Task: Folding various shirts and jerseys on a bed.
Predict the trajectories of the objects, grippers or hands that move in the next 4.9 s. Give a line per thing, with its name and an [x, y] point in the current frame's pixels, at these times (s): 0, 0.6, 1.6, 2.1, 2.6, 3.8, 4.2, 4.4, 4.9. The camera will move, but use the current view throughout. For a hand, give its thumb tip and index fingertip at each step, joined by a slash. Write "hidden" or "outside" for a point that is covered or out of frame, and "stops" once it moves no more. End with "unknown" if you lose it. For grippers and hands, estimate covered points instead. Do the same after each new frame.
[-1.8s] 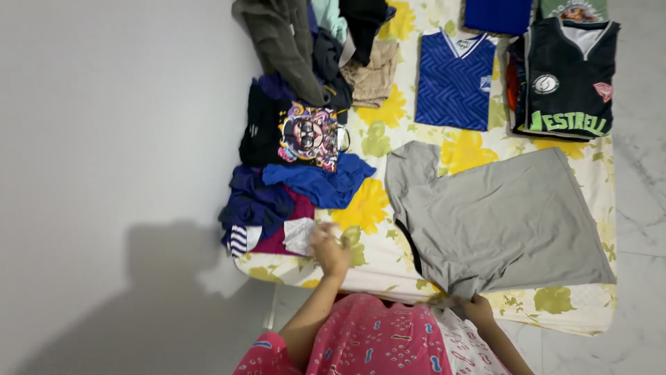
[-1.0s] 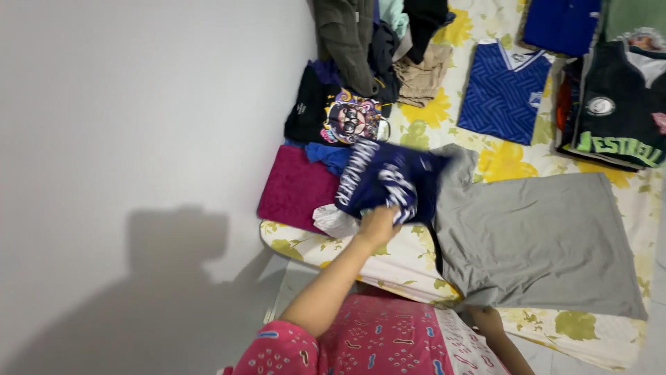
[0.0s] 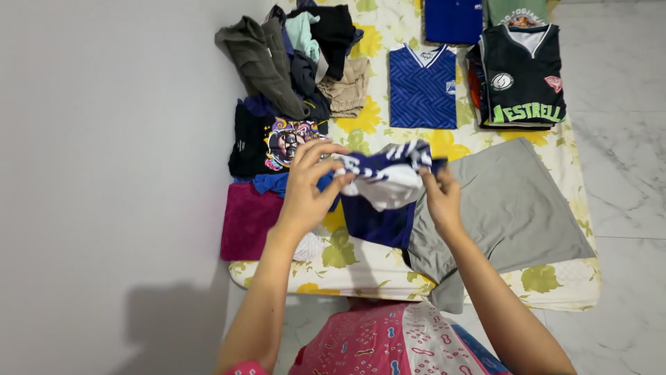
gray Spider-Man T-shirt: [499, 214] [499, 214] [454, 218] [458, 186] [507, 145] [440, 220] [444, 220] stops
navy jersey with white striped sleeves: [383, 193] [341, 154] [282, 170] stops
left hand: [353, 177]/[342, 172] [290, 79]/[288, 63] [427, 280]/[428, 283] [376, 164]/[377, 167] [379, 178]/[380, 179] [354, 258]/[346, 258] [424, 238]/[422, 214] [392, 202]/[380, 182] [361, 158]/[357, 158]
right hand: [420, 173]/[425, 184] [436, 129]/[446, 113] [482, 274]/[489, 276] [567, 169]/[565, 171] [644, 179]/[634, 175] [548, 289]/[555, 286] [439, 264]/[438, 237] [513, 244]/[526, 224] [541, 175]/[544, 180]

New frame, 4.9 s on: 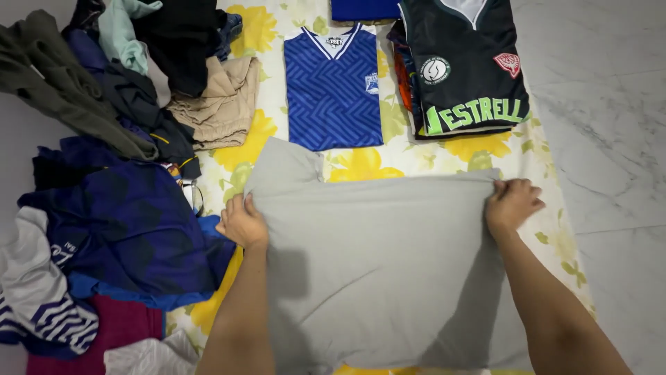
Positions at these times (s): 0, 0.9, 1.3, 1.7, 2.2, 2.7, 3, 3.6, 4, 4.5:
gray Spider-Man T-shirt: [380, 266] [381, 267] [381, 270] [378, 263] [383, 270] [368, 228] [369, 236] [375, 263] [387, 301] [386, 306]
left hand: [252, 195]/[247, 195] [319, 252]/[285, 221] [314, 361]/[278, 319] [293, 366]/[275, 370] [257, 345]/[264, 347] [248, 263]/[241, 265] [236, 292]/[238, 290] [251, 326]/[243, 337] outside [308, 355]/[308, 346]
right hand: [496, 186]/[501, 191] [485, 241]/[511, 215] [426, 330]/[440, 295] [509, 333]/[522, 339] [548, 300]/[530, 292] [493, 251]/[501, 251] [503, 264]/[510, 267] [505, 304]/[507, 305] [520, 345]/[537, 351] [314, 307]/[315, 289]

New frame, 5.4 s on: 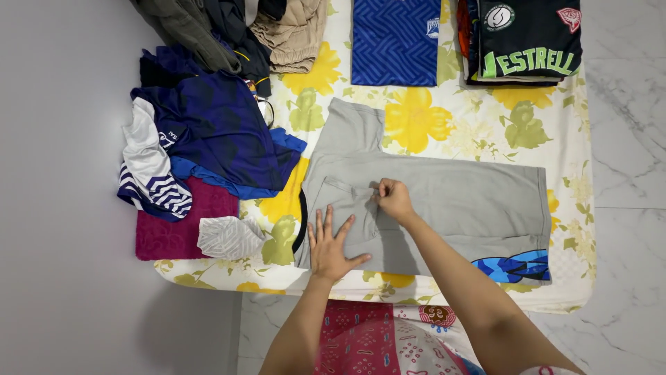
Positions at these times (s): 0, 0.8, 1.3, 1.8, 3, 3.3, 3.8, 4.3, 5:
gray Spider-Man T-shirt: [421, 214] [421, 212] [420, 208] [423, 234] stops
left hand: [370, 260]/[353, 218] [372, 218]/[352, 190] [318, 144]/[305, 140] [304, 213]/[306, 215] [299, 209]/[297, 196] [306, 189]/[310, 182] [327, 240]/[314, 242] [310, 194]/[304, 194] [397, 237]/[379, 209]
right hand: [373, 200]/[384, 198] [388, 224]/[386, 197] [527, 172]/[527, 159] [558, 247]/[547, 239] [379, 226]/[378, 210] [362, 224]/[373, 202] [372, 218]/[366, 201] [440, 208]/[444, 199] [527, 240]/[548, 245]

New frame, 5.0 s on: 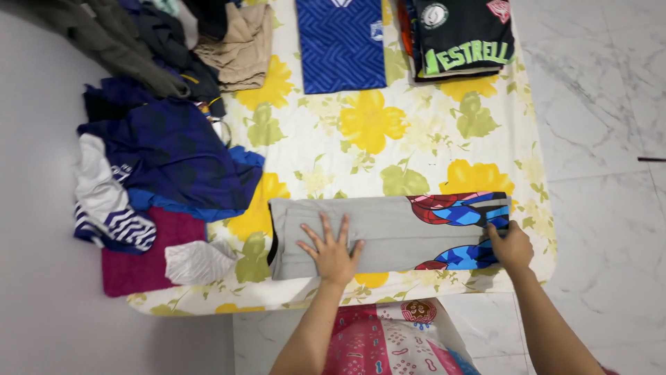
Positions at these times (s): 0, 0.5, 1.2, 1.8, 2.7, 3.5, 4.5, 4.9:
gray Spider-Man T-shirt: [387, 235] [335, 236] [324, 237] [337, 220] [350, 215] [355, 211] [359, 216] [441, 192]
left hand: [361, 240]/[341, 214] [274, 226]/[296, 219] [318, 240]/[310, 210] [287, 210]/[277, 197] [351, 219]/[340, 187] [419, 176]/[412, 179] [314, 210]/[302, 187] [317, 170]/[299, 155]
right hand: [488, 226]/[508, 227] [356, 237]/[357, 224] [338, 239]/[339, 210] [387, 205]/[391, 200] [367, 223]/[375, 195] [411, 229]/[417, 239] [400, 210]/[410, 210] [467, 194]/[454, 191]

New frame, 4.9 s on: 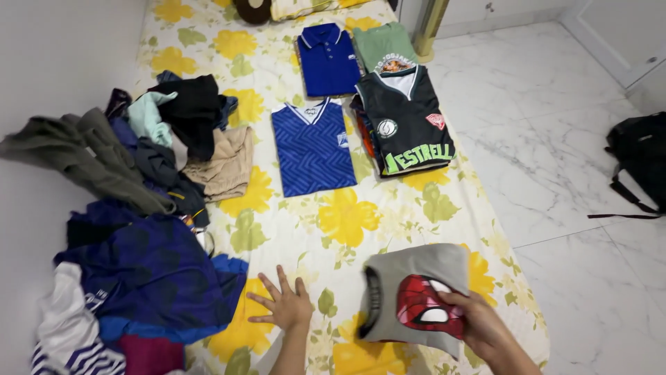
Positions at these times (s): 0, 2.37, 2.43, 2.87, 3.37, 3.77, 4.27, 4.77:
gray Spider-Man T-shirt: [416, 297] [394, 21] [392, 49] [390, 55] [389, 44] stops
right hand: [442, 292]/[430, 289] [412, 41]/[412, 39] [409, 66]/[408, 69] [419, 79]/[434, 69] [441, 90]/[454, 86] [475, 165]/[480, 162] [438, 162]/[460, 149] [404, 124]/[409, 101]

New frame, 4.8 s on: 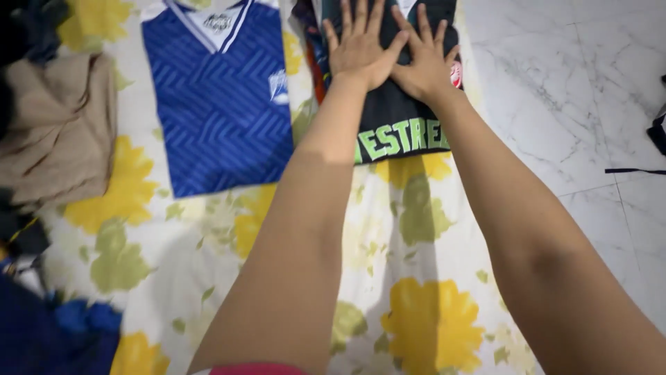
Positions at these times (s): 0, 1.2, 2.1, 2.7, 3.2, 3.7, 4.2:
navy jersey with white striped sleeves: [26, 339] [26, 339] [26, 339] [26, 339] [84, 356] outside outside
plain royal blue garment: [88, 321] [88, 321] [88, 321] [152, 292] [186, 343] outside outside
left hand: [405, 37]/outside [325, 310]/[305, 280] outside/[216, 364] [37, 369]/[43, 365] outside unknown

